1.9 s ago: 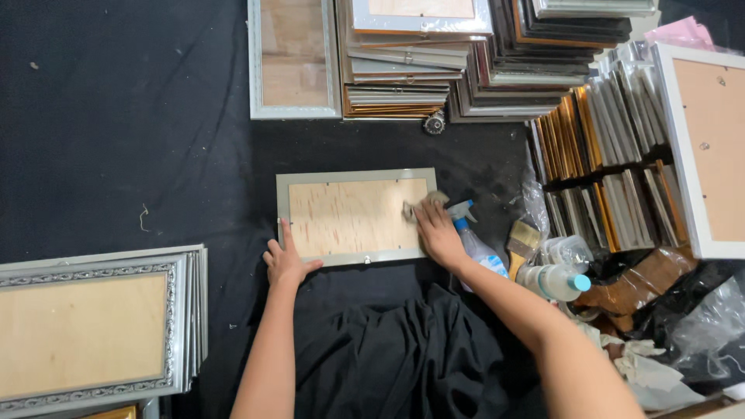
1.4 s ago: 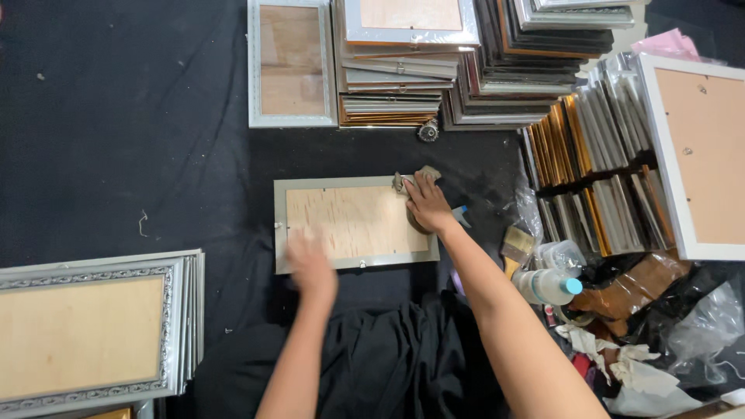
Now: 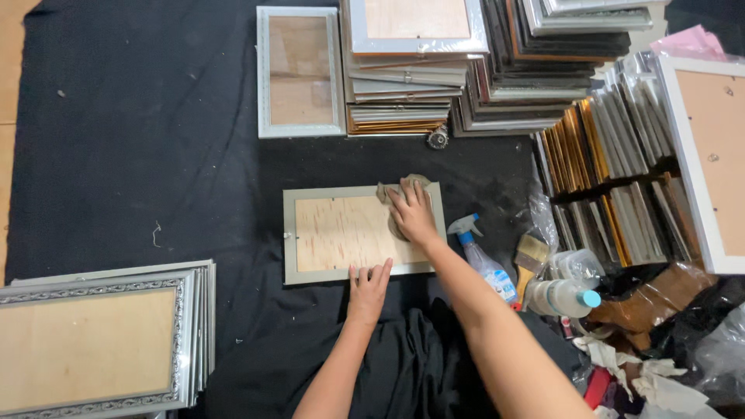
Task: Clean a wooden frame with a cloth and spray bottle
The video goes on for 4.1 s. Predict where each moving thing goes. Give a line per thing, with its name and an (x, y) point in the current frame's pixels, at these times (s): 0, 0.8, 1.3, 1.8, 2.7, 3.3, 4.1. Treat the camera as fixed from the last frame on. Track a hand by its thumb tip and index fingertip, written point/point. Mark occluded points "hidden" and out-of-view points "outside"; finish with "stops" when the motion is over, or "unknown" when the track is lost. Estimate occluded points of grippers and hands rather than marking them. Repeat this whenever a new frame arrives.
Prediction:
grey-brown cleaning cloth: (402, 196) (388, 195) (380, 200) (369, 257) (335, 208) (301, 211) (300, 246)
left hand: (380, 274)/(388, 261) (377, 276)/(376, 276) (369, 276)/(369, 276) (342, 270)/(327, 252) (319, 278)/(283, 243) (317, 279)/(283, 242) (307, 281)/(279, 244)
right hand: (390, 209)/(387, 191) (376, 211)/(373, 194) (371, 217)/(365, 202) (368, 278)/(352, 268) (319, 227)/(308, 211) (289, 231)/(283, 211) (291, 266)/(280, 247)

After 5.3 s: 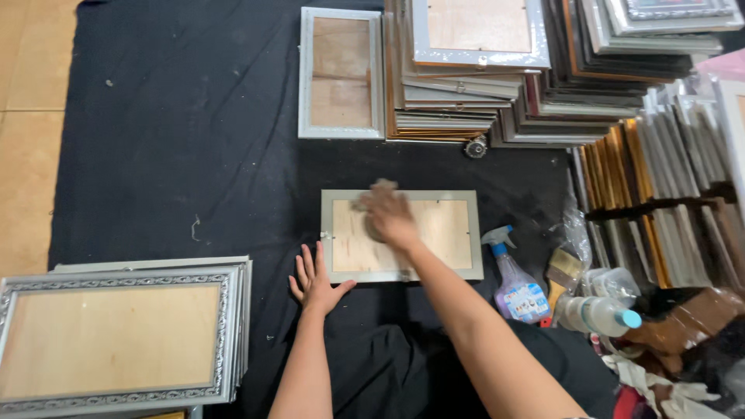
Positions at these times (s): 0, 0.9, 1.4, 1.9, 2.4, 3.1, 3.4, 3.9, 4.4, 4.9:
grey-brown cleaning cloth: (378, 203) (395, 222) (357, 233) (461, 244) (330, 244) (373, 265) (454, 260) (347, 265) (415, 253) (431, 228)
right hand: (368, 215)/(365, 200) (383, 237)/(378, 228) (346, 250)/(342, 227) (435, 251)/(440, 230) (328, 263)/(317, 243) (382, 290)/(368, 279) (464, 278)/(443, 270) (368, 290)/(344, 273) (421, 270)/(408, 257) (422, 242)/(415, 231)

